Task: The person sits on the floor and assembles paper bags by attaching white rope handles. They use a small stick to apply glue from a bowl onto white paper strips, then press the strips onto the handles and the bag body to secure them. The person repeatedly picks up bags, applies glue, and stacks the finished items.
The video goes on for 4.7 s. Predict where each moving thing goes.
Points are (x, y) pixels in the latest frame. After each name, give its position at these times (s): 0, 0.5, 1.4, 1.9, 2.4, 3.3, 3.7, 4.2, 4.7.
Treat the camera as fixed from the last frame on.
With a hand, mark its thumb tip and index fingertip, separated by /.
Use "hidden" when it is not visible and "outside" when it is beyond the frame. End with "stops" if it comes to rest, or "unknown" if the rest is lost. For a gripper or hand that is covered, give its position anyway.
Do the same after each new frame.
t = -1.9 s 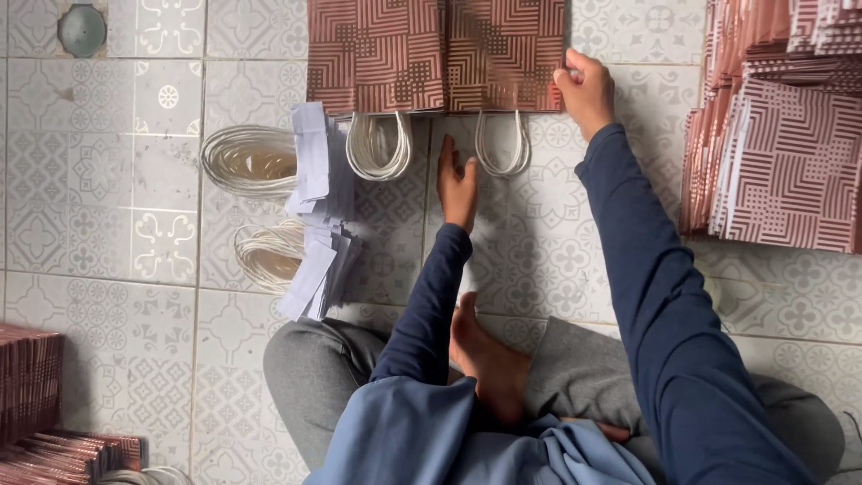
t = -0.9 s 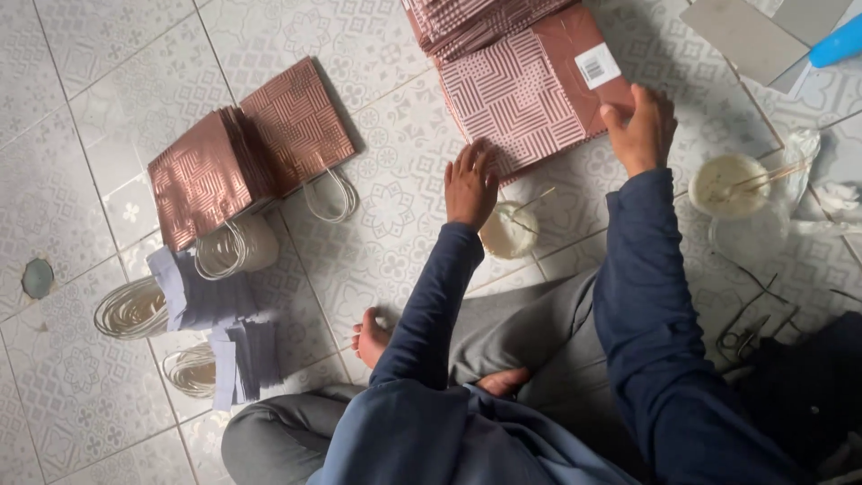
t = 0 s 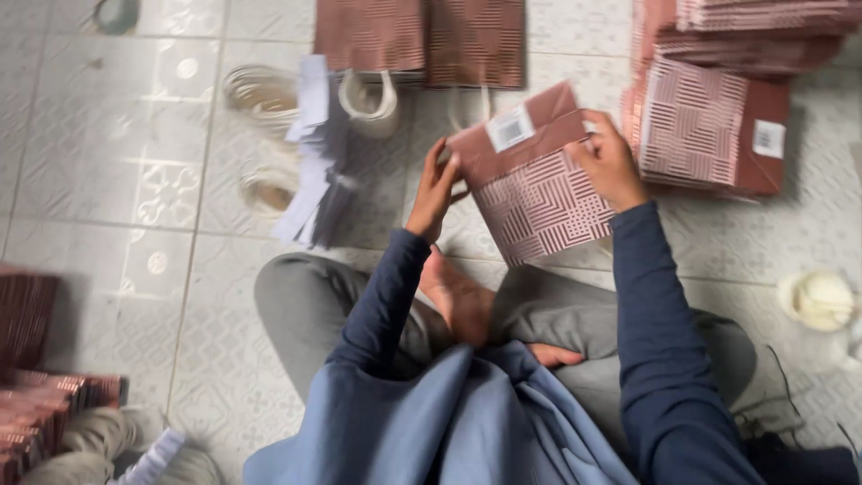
copper patterned paper bag: (531, 175) (466, 200) (470, 186) stops
white rope handle with paper strip: hidden hidden (294, 193) (343, 194) (523, 244) (524, 240) (519, 231) (514, 227) (509, 225)
white rope handle with paper strip: hidden hidden hidden hidden (523, 269) (549, 252) (547, 248) stops
small glue stick: (639, 231) (639, 231) (639, 231) (639, 231) (639, 231) (637, 217) stops
left hand: (455, 155)/(443, 137) (429, 216)/(418, 204) (311, 227)/(284, 212) (328, 204)/(304, 205) (503, 263)/(493, 242) (502, 244)/(517, 244) (494, 233)/(513, 229) (489, 233)/(509, 227) (484, 231)/(506, 224)
right hand: (573, 146)/(583, 113) (458, 169)/(455, 147) (308, 186)/(312, 166) (366, 171)/(370, 158) (554, 228)/(558, 219) (642, 236)/(654, 216) (636, 214)/(638, 208) (641, 219)/(641, 212) (645, 216)/(642, 208)

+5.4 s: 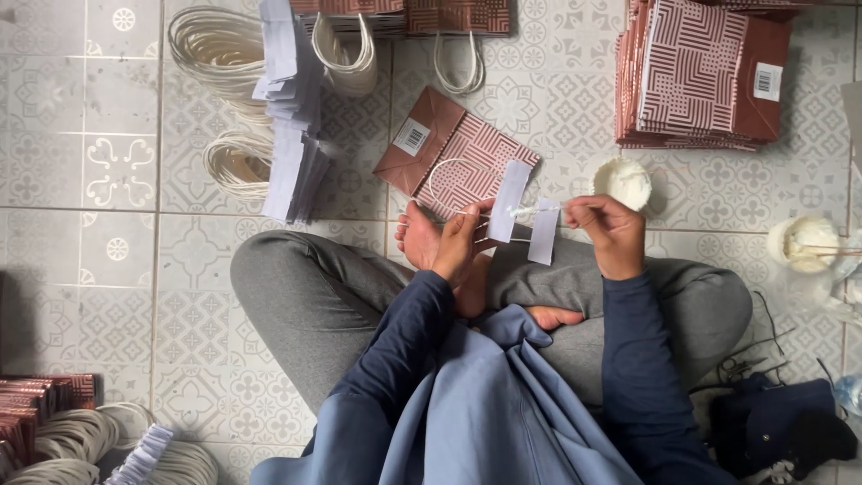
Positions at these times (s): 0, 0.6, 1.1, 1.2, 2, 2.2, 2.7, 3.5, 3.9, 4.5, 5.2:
white rope handle with paper strip: (500, 199) (498, 201) (498, 202) (498, 201) (494, 199) (497, 203) (494, 201) (504, 204) (549, 133) stops
white rope handle with paper strip: (539, 230) (537, 228) (537, 229) (536, 233) (544, 223) (541, 237) (550, 209) (548, 224) (557, 218) (557, 218) (522, 200)
small glue stick: (541, 209) (515, 232) (539, 184) (524, 196) (520, 230) (537, 210) (513, 233) (643, 171) (664, 167) (641, 176) (588, 184)
left hand: (474, 206)/(491, 201) (473, 205)/(490, 201) (475, 205)/(492, 202) (474, 205)/(490, 201) (471, 207)/(488, 202) (474, 207)/(492, 205) (472, 207)/(489, 202) (489, 201)/(499, 206) (565, 125)/(544, 131) (522, 212)/(533, 197) (499, 203)/(503, 194)
right hand: (575, 205)/(573, 200) (531, 228)/(527, 229) (557, 189)/(552, 185) (540, 206)/(533, 205) (539, 224)/(532, 227) (550, 214)/(545, 215) (532, 231)/(526, 232) (662, 164)/(659, 161) (682, 173)/(682, 164) (652, 176)/(650, 173) (630, 183)/(626, 182)

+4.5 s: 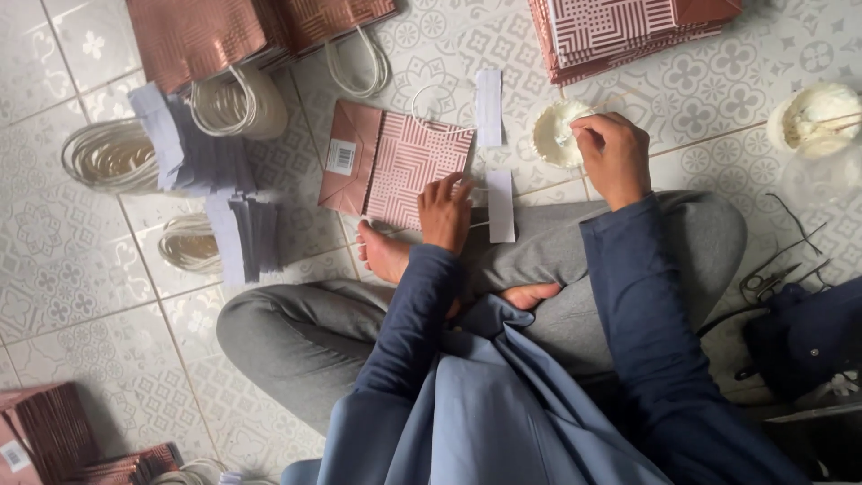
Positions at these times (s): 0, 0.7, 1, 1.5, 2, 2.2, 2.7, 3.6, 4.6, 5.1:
white rope handle with paper strip: (494, 206) (455, 196) (441, 186) (444, 185) (445, 186) (448, 187) (438, 188) stops
small glue stick: (570, 131) (489, 179) (426, 204) (424, 207) (455, 201) (441, 207) (462, 200) (455, 207) (480, 176) (491, 172)
left hand: (469, 202)/(473, 184) (438, 204)/(440, 193) (425, 199)/(428, 187) (427, 201)/(431, 188) (426, 200)/(430, 189) (433, 203)/(438, 192) (420, 205)/(426, 193) stops
right hand: (577, 130)/(573, 127) (527, 166)/(526, 164) (451, 199)/(448, 195) (446, 202)/(438, 201) (481, 194)/(473, 193) (461, 200)/(452, 201) (488, 193)/(479, 194) (477, 200)/(468, 202) (515, 174)/(515, 169) (526, 167)/(525, 158)

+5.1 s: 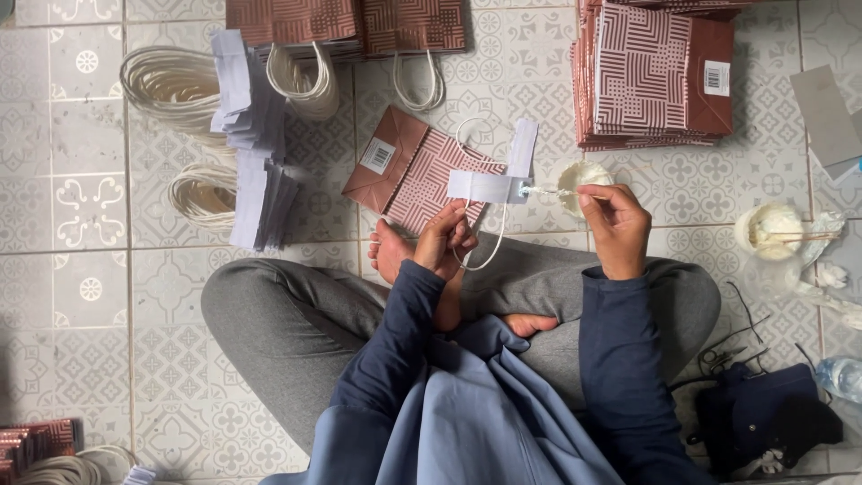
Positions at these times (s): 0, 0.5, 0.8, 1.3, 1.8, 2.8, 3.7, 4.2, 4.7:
copper patterned paper bag: (420, 172) (420, 172) (420, 172) (420, 172) (420, 172) (427, 176) (402, 165) stops
white rope handle with paper strip: (485, 195) (487, 196) (488, 197) (467, 189) (466, 185) (576, 177) (458, 213) (466, 203) (462, 217)
small glue stick: (550, 191) (550, 194) (540, 194) (601, 176) (603, 195) (606, 204) stops
left hand: (463, 213)/(471, 202) (462, 213)/(470, 201) (462, 213)/(469, 201) (446, 208)/(449, 197) (447, 204)/(452, 193) (489, 230)/(469, 193) (428, 188)/(432, 178) (422, 180)/(428, 172) (430, 192)/(435, 184)
right hand: (581, 194)/(581, 187) (581, 200)/(575, 196) (571, 206)/(563, 203) (620, 205)/(626, 199) (623, 217)/(617, 209) (541, 197)/(541, 191) (490, 208)/(485, 200) (493, 197)/(488, 192) (479, 201)/(477, 197)

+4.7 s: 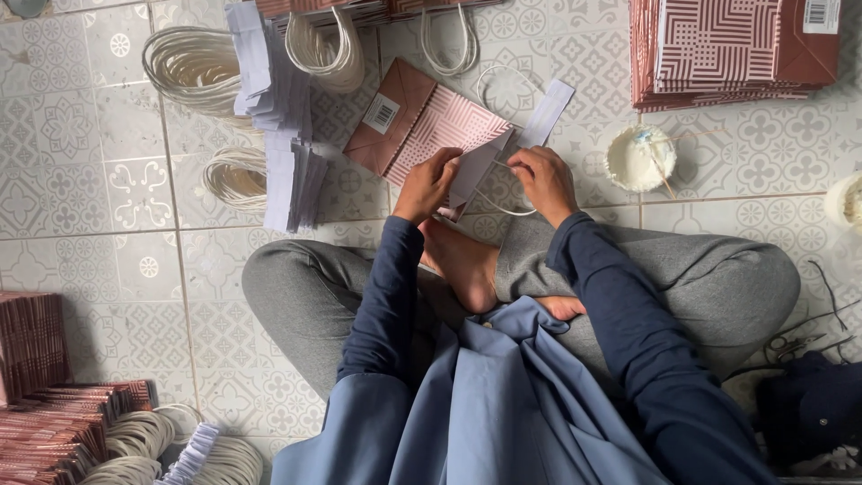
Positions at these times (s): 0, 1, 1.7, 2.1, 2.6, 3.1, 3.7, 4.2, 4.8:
white rope handle with paper strip: (536, 110) (536, 110) (536, 110) (536, 110) (536, 110) (536, 110) (536, 110) (529, 98) (527, 8)
white rope handle with paper strip: (493, 186) (496, 191) (495, 193) (497, 191) (499, 191) (498, 191) (502, 192) (515, 189) (515, 189)
left hand: (457, 161)/(462, 151) (472, 171)/(469, 157) (475, 170)/(471, 156) (478, 174)/(473, 157) (479, 175)/(473, 157) (480, 178)/(474, 158) (483, 179)/(473, 169) (482, 166)/(498, 142) (507, 166)/(512, 126)
right hand: (513, 168)/(509, 163) (514, 170)/(507, 168) (512, 171)/(506, 170) (513, 171)/(508, 172) (511, 172)/(509, 173) (511, 171)/(509, 173) (511, 171)/(510, 171) (534, 112)/(533, 110) (591, 62)/(583, 58)

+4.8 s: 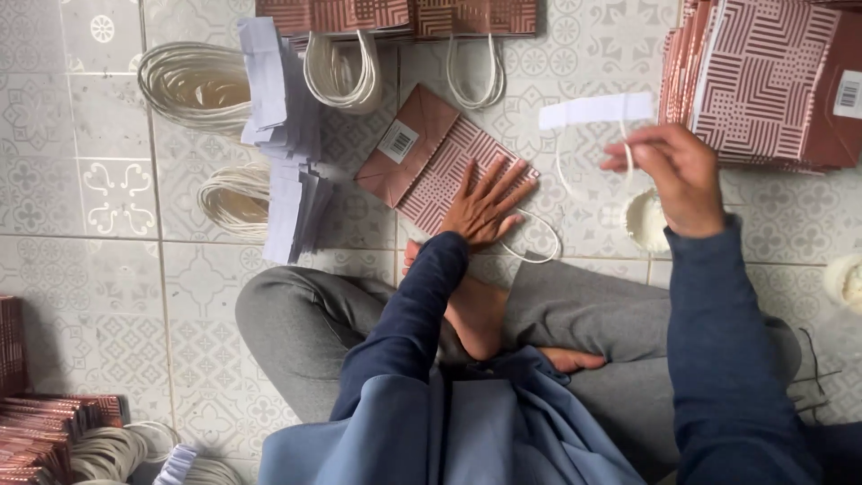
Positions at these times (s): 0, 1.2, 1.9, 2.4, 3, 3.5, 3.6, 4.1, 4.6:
copper patterned paper bag: (446, 164) (435, 179) (427, 193) (433, 200) (435, 180) (444, 169) (448, 175) (450, 181) (443, 180)
white rope handle with paper strip: (595, 120) (745, 197) (749, 196) (748, 193) (717, 188) (689, 184) (692, 180) (718, 184) (556, 246)
white rope handle with paper strip: (529, 236) (513, 231) (503, 241) (534, 219) (531, 208) (525, 220) (527, 225) (518, 216) (486, 198)
left hand: (524, 218)/(534, 181) (493, 156)/(500, 156) (467, 182)/(486, 145) (469, 245)/(474, 251) (512, 190)/(508, 153) (516, 203)/(520, 162) (510, 200)/(515, 163) (492, 227)/(504, 210) (467, 219)/(477, 196)
right hand: (635, 148)/(627, 142) (693, 203)/(696, 192) (698, 201)/(702, 194) (696, 198)/(699, 192) (669, 190)/(672, 184) (662, 193)/(661, 178) (667, 203)/(668, 185) (685, 219)/(698, 211) (597, 235)/(590, 231)

